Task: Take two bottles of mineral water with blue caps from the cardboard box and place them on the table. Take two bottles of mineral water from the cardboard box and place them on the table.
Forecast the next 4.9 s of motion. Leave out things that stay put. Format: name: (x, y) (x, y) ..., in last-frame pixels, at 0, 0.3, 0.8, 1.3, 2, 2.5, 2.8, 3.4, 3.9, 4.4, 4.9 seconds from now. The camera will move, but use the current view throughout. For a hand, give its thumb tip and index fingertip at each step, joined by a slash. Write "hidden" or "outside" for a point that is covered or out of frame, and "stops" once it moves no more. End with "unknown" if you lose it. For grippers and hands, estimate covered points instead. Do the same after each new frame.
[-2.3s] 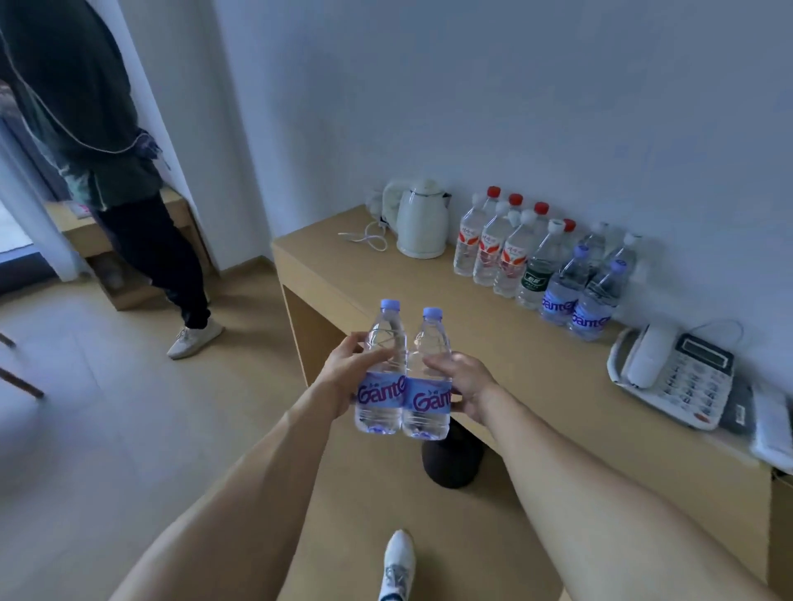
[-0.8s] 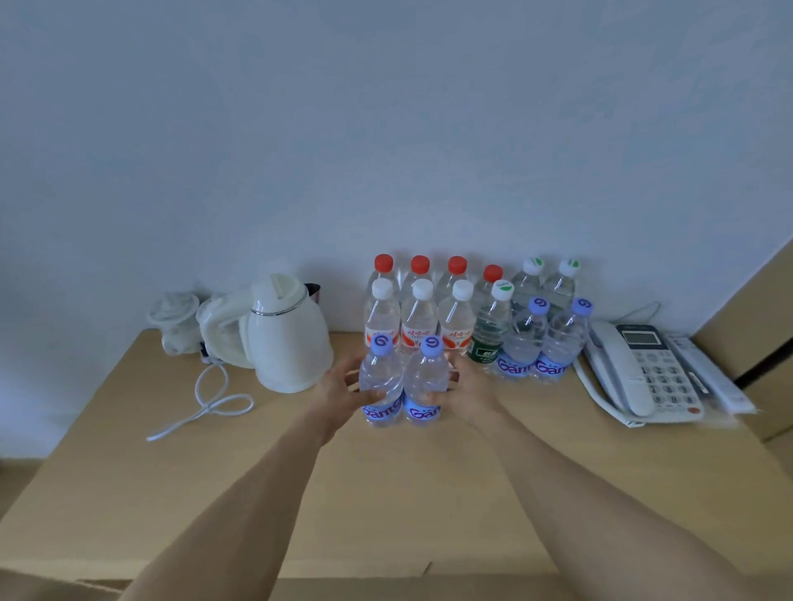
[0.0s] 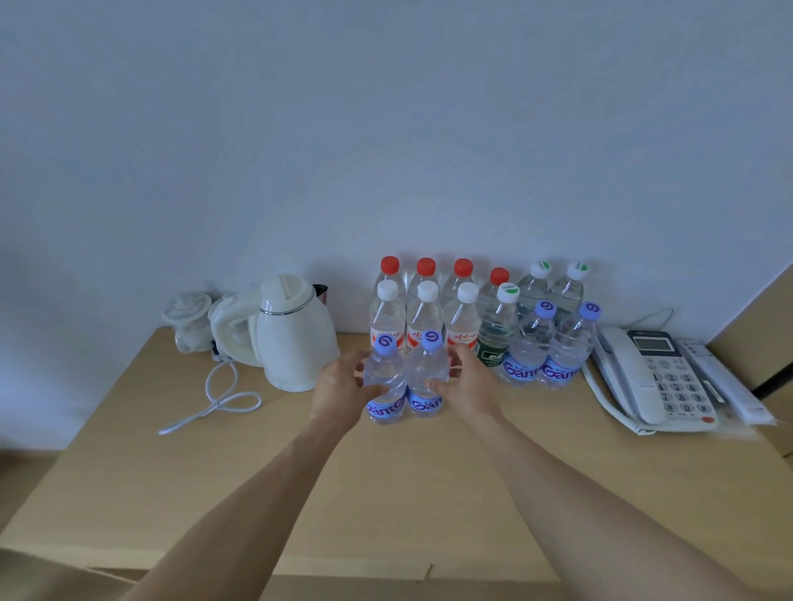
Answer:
left hand: (386, 388)/(376, 357) (383, 377)/(376, 349) (381, 376)/(375, 347) (380, 377)/(375, 345) (369, 328)/(366, 300) (721, 457)/(705, 420) outside unknown
right hand: (421, 383)/(439, 359) (425, 380)/(439, 356) (423, 380)/(438, 352) (424, 382)/(441, 348) (495, 392)/(511, 357) outside outside unknown

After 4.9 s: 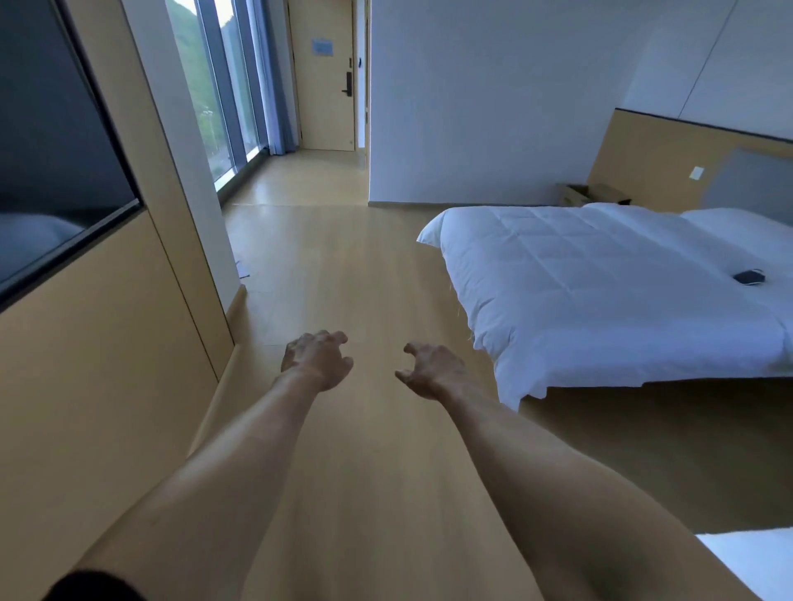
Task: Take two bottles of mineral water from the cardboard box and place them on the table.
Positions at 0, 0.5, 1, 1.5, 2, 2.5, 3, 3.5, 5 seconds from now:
left hand: (351, 355)/(344, 336) (359, 260)/(358, 252) (353, 229)/(353, 223) (358, 189)/(355, 186) (352, 172)/(351, 170) (359, 160)/(359, 159) (356, 145)/(356, 144) (361, 142)/(362, 142) (435, 132)/(438, 133)
right hand: (396, 369)/(407, 347) (390, 276)/(402, 265) (379, 237)/(389, 231) (376, 199)/(382, 196) (370, 178)/(376, 176) (371, 164)/(377, 163) (368, 152)/(373, 152) (373, 147)/(377, 148) (443, 136)/(448, 136)

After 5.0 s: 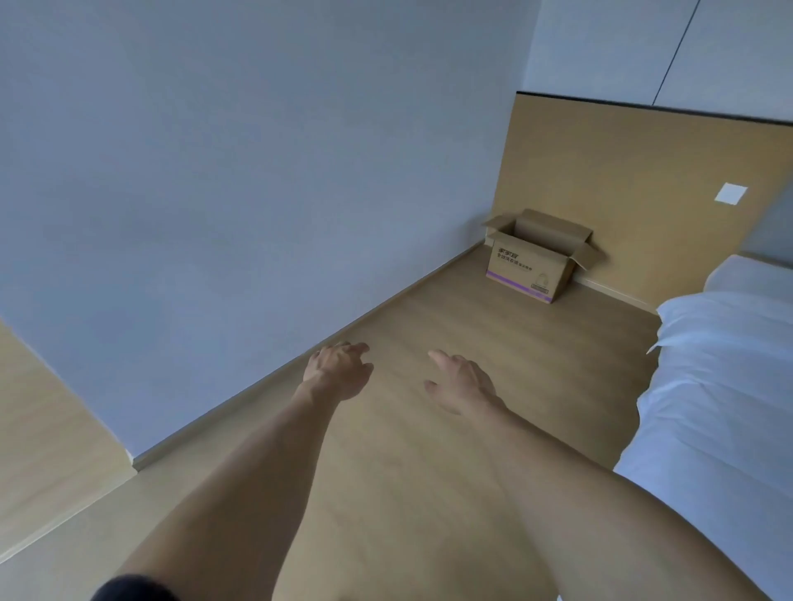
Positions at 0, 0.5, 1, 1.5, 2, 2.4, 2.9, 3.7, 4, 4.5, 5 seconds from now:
left hand: (367, 360)/(366, 343) (422, 270)/(426, 263) (464, 244)/(468, 240) (492, 205)/(493, 203) (507, 194)/(511, 194) (520, 184)/(521, 185) (531, 181)/(531, 182) (527, 192)/(526, 194) (524, 208)/(522, 210) (515, 233)/(510, 232) (510, 239)/(507, 238)
right hand: (425, 380)/(432, 355) (468, 297)/(481, 286) (497, 263)/(509, 258) (519, 219)/(527, 215) (534, 205)/(542, 204) (538, 190)/(546, 191) (551, 186)/(558, 187) (544, 193)/(550, 197) (540, 206)/(545, 209) (530, 237)/(533, 241) (521, 244)/(523, 247)

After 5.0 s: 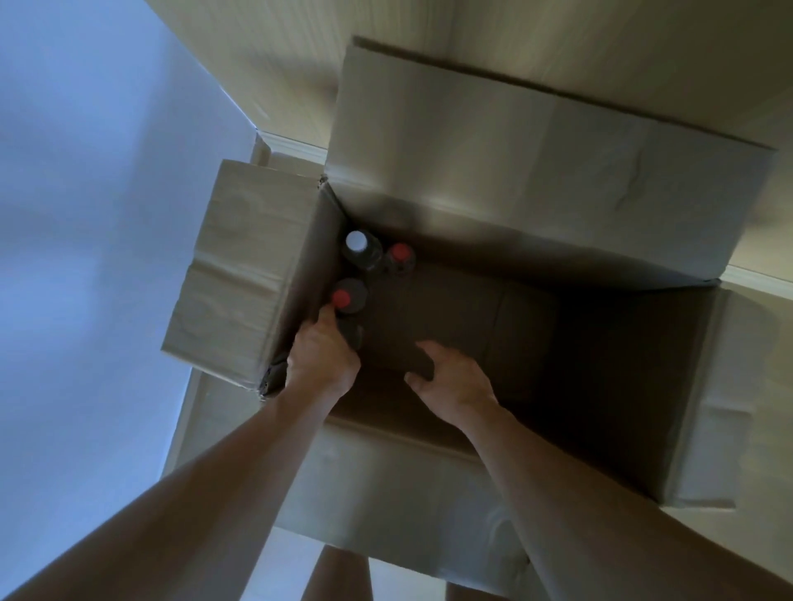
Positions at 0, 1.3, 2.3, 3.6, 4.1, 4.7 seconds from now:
red-capped Nongfu Spring water bottle: (348, 296) (348, 296) (348, 296) (429, 311) (428, 315) (426, 335)
white-capped Wahaha water bottle: (348, 333) (412, 330) (477, 311) (477, 311) (476, 313) (503, 342)
left hand: (347, 346)/(331, 304) (412, 331)/(411, 325) (440, 312)/(456, 280) (435, 323)/(438, 297) (424, 337)/(431, 295) (428, 354)/(444, 323)
right hand: (405, 367)/(417, 333) (505, 377)/(520, 346) (515, 363)/(529, 333) (486, 352)/(506, 320) (476, 333)/(485, 293) (492, 360)/(501, 319)

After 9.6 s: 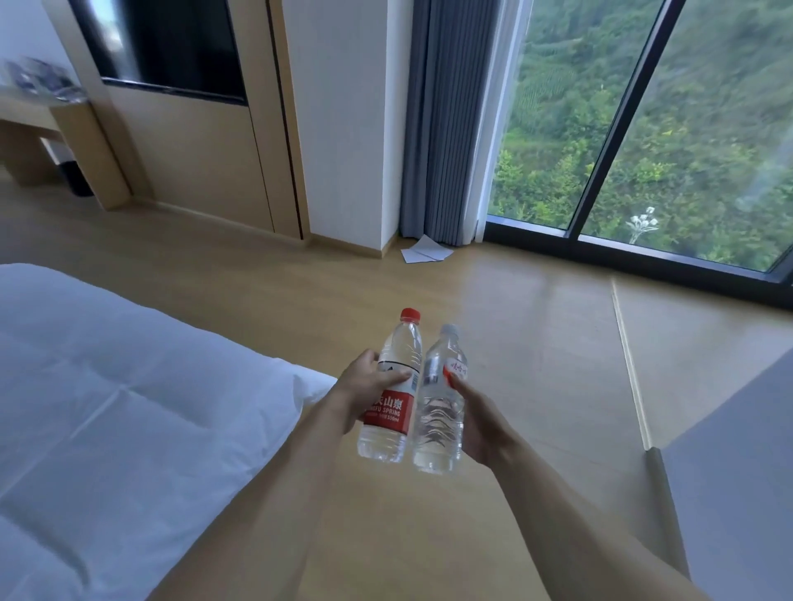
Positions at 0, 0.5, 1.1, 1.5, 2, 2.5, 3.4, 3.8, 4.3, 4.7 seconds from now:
red-capped Nongfu Spring water bottle: (393, 389) (399, 292) (361, 219) (334, 192) (304, 168) (257, 167) (166, 154) (134, 137) (98, 132) (60, 125)
white-capped Wahaha water bottle: (441, 401) (433, 289) (386, 216) (355, 185) (321, 167) (273, 163) (183, 152) (149, 134) (112, 130) (77, 124)
left hand: (409, 371)/(395, 362) (414, 278)/(399, 277) (366, 209)/(362, 211) (338, 185)/(330, 184) (309, 159)/(293, 160) (259, 157)/(241, 161) (170, 145)/(152, 149) (137, 131)/(122, 133) (99, 124)/(84, 128) (61, 118)/(48, 120)
right hand: (441, 371)/(421, 377) (428, 267)/(413, 276) (378, 203)/(375, 215) (347, 176)/(346, 184) (317, 160)/(313, 168) (269, 155)/(267, 164) (178, 144)/(177, 152) (144, 126)/(142, 136) (106, 123)/(106, 130) (70, 117)/(74, 124)

